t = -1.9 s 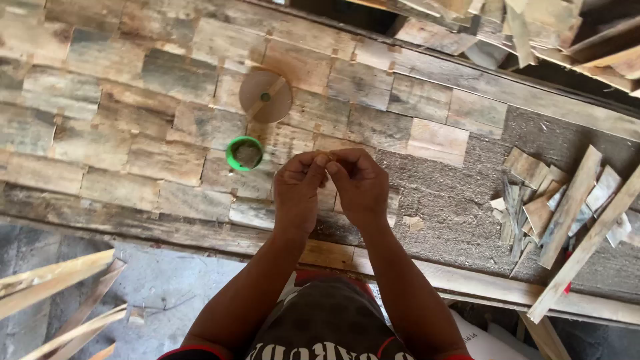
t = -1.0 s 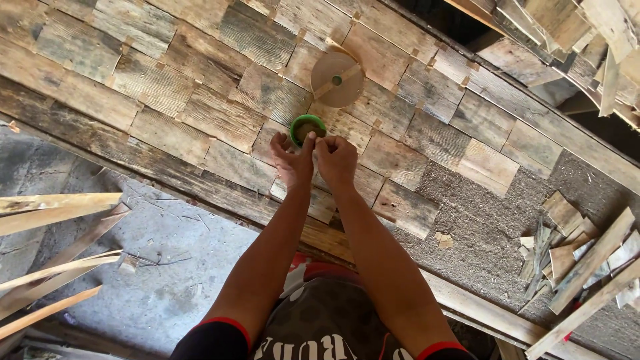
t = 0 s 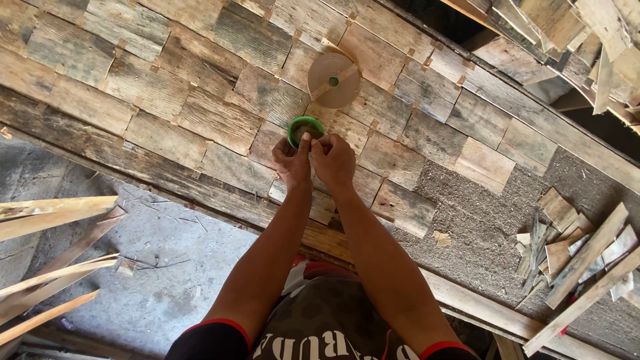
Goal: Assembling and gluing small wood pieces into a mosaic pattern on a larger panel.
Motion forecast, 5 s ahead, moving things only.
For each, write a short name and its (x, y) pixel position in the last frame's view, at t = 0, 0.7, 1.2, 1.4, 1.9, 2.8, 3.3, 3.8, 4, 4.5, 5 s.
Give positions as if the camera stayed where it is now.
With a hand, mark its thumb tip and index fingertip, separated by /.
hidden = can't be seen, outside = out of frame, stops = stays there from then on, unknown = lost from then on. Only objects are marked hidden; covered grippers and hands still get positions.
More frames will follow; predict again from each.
small brown paper tape strip: (311, 139) (314, 139) (309, 136) (312, 138) (353, 147) (512, 145) (488, 128) (483, 126) (481, 126) (480, 120) (483, 119)
left hand: (305, 134)/(288, 137) (310, 137)/(296, 121) (306, 138)/(289, 122) (306, 138)/(288, 125) (338, 148)/(318, 137) (444, 176)/(449, 154) (449, 170)/(451, 141) (452, 168)/(455, 141) stops
right hand: (314, 141)/(320, 146) (323, 141)/(327, 145) (315, 137)/(333, 132) (315, 135)/(329, 133) (349, 148)/(346, 147) (496, 143)/(496, 145) (461, 129)/(463, 132) (460, 125)/(460, 128) (459, 126)/(459, 129) (461, 119)/(467, 121) (457, 118)/(467, 119)

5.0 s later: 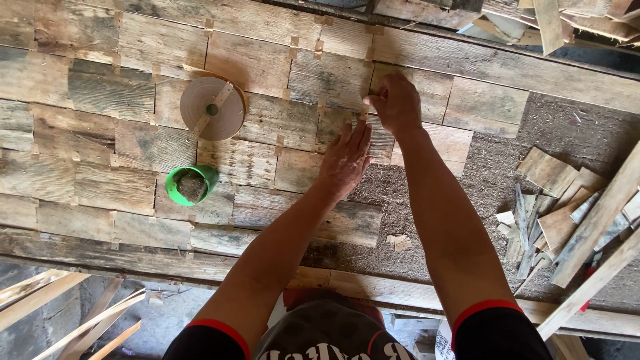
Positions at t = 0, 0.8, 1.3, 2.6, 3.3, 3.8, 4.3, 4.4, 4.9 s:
small brown paper tape strip: hidden hidden hidden hidden (408, 248) (404, 244) (382, 248) (358, 244) (272, 225)
left hand: (375, 159)/(367, 124) (377, 161)/(362, 124) (351, 145)/(348, 115) (227, 236)/(238, 231) (249, 245)/(262, 237) (255, 245)/(265, 246) (308, 248)/(309, 236) (317, 252)/(319, 234) (270, 229)/(274, 223)
right hand: (364, 100)/(377, 96) (375, 98)/(383, 90) (388, 71)/(367, 90) (404, 240)/(400, 239) (408, 254)/(406, 243) (397, 253)/(404, 249) (387, 249)/(388, 245) (365, 246)/(367, 240) (276, 235)/(277, 216)

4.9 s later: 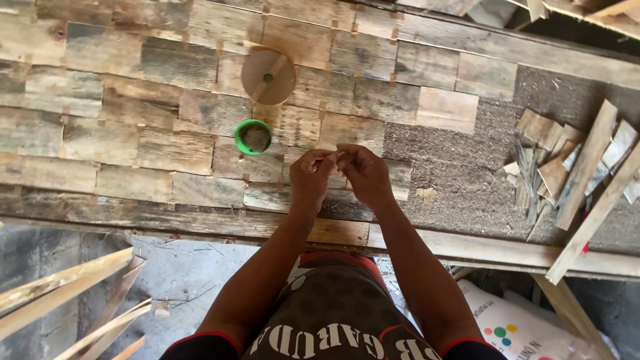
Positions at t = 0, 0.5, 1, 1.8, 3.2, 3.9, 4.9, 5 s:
small brown paper tape strip: (335, 155) (285, 148) (263, 142) (256, 143) (287, 139) (431, 105) (416, 95) (417, 95)
left hand: (335, 157)/(336, 155) (281, 152)/(282, 156) (259, 146)/(237, 152) (249, 148)/(225, 144) (277, 145)/(256, 141) (399, 147)/(394, 130) (420, 139)/(418, 106) (419, 138)/(422, 104)
right hand: (339, 163)/(338, 148) (289, 147)/(290, 134) (266, 141)/(274, 131) (266, 137)/(275, 127) (293, 141)/(293, 140) (434, 102)/(435, 104) (421, 89)/(420, 91) (421, 89)/(419, 91)

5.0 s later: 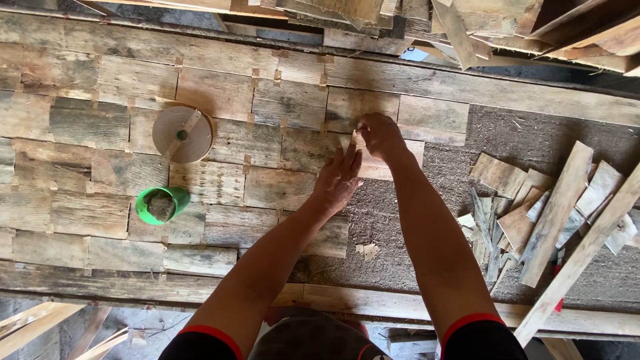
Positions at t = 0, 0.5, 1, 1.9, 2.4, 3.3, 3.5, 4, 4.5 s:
small brown paper tape strip: hidden hidden hidden hidden hidden hidden hidden (374, 246) (363, 256)
left hand: (361, 183)/(359, 148) (364, 180)/(355, 142) (364, 180)/(354, 143) (367, 181)/(357, 142) (371, 183)/(353, 141) (371, 186)/(350, 141) (363, 182)/(346, 144) (294, 218)/(291, 215) (253, 261)/(250, 262)
right hand: (358, 130)/(359, 131) (358, 129)/(359, 127) (355, 127)/(364, 123) (355, 131)/(365, 123) (355, 135)/(363, 118) (362, 132)/(366, 123) (377, 156)/(380, 156) (387, 256)/(384, 240) (373, 274)/(366, 256)

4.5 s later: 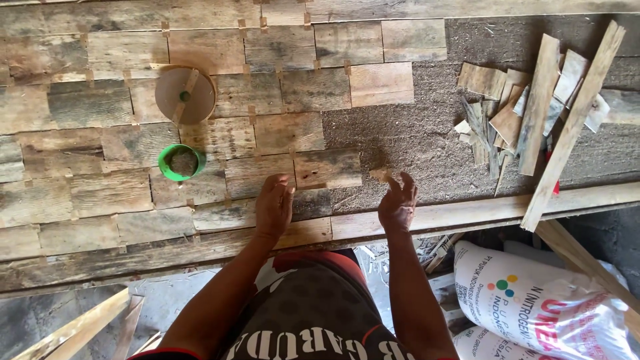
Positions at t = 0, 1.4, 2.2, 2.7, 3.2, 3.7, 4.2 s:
small brown paper tape strip: (384, 176) (211, 162) (205, 167) (194, 168) (187, 167) (193, 167) (222, 146)
left hand: (290, 187)/(287, 192) (203, 167)/(205, 165) (194, 163)/(177, 174) (188, 173)/(160, 166) (184, 170)/(163, 172) (183, 173)/(162, 175) (213, 150)/(194, 152)
right hand: (396, 191)/(386, 177) (222, 159)/(226, 161) (207, 165)/(214, 166) (199, 164)/(205, 165) (193, 158)/(194, 141) (201, 153)/(209, 149) (230, 142)/(232, 143)

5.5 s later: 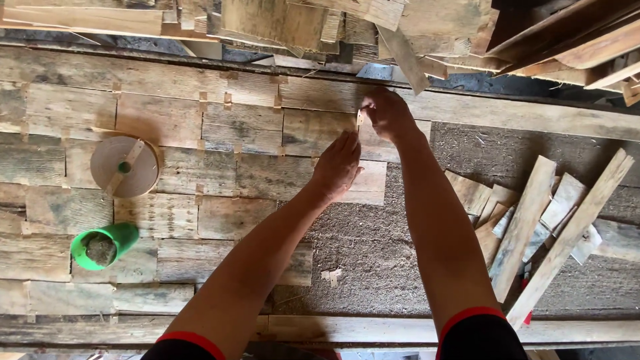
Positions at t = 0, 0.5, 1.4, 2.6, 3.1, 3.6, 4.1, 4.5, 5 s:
left hand: (363, 169)/(356, 136) (364, 159)/(363, 128) (372, 161)/(362, 122) (373, 165)/(359, 122) (354, 159)/(353, 119) (328, 242)/(308, 206) outside outside/(191, 357) (126, 322)/(137, 330)
right hand: (364, 108)/(364, 110) (362, 108)/(364, 108) (354, 106)/(372, 99) (358, 107)/(372, 95) (353, 119)/(372, 99) (355, 110)/(372, 93) (367, 121)/(377, 109) (324, 203)/(321, 205) (204, 251)/(204, 250)

